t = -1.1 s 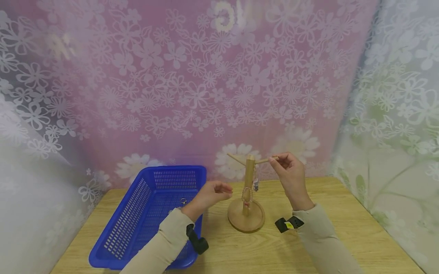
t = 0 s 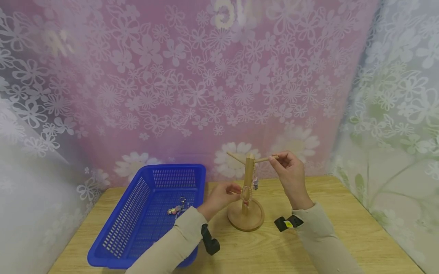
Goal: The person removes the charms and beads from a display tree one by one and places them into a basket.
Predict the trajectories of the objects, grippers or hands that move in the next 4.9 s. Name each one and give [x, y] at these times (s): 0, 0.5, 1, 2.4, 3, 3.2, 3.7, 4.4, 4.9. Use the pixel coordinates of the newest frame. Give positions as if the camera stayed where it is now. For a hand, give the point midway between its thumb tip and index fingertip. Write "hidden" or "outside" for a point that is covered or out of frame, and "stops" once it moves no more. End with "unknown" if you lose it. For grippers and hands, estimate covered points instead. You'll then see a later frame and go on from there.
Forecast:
pink bead bracelet with red charm: [246, 196] [246, 195] [245, 196] [240, 188] [240, 190] [240, 191] [238, 194] [224, 200] [211, 201]
left hand: [246, 193] [247, 192] [247, 190] [242, 181] [241, 181] [242, 182] [241, 185] [228, 191] [214, 191]

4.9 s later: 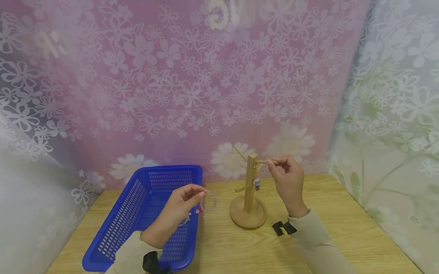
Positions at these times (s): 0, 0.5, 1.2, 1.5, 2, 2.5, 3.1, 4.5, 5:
pink bead bracelet with red charm: [207, 202] [193, 204] [179, 205] [175, 202] [169, 199] [168, 199] [176, 214] stops
left hand: [210, 192] [197, 196] [182, 196] [178, 193] [172, 191] [172, 191] [172, 191] [203, 194] [224, 198]
right hand: [275, 162] [274, 162] [274, 163] [273, 161] [267, 161] [263, 163] [266, 167] [269, 176] [269, 180]

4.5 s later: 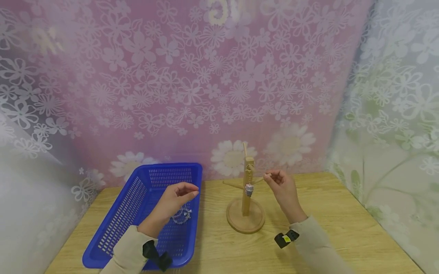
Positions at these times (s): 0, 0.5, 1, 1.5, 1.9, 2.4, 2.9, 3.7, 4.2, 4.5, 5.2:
white and blue figurine keychain: [249, 189] [249, 189] [249, 189] [246, 191] [246, 190] [247, 191] [247, 190] [245, 185] [243, 183] [240, 184] [230, 180]
left hand: [203, 192] [224, 196] [243, 200] [250, 197] [251, 194] [253, 193] [254, 194] [254, 190] [251, 189] [250, 189] [242, 187]

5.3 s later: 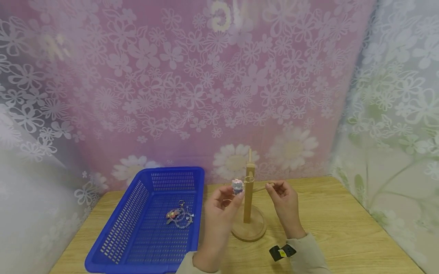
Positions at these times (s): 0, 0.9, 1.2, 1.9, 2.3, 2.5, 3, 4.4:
white and blue figurine keychain: [237, 186] [205, 191] [196, 186] [188, 182] [184, 178] [180, 177] [172, 178] [170, 192]
left hand: [244, 192] [211, 196] [202, 192] [194, 186] [190, 181] [186, 181] [177, 181] [172, 193]

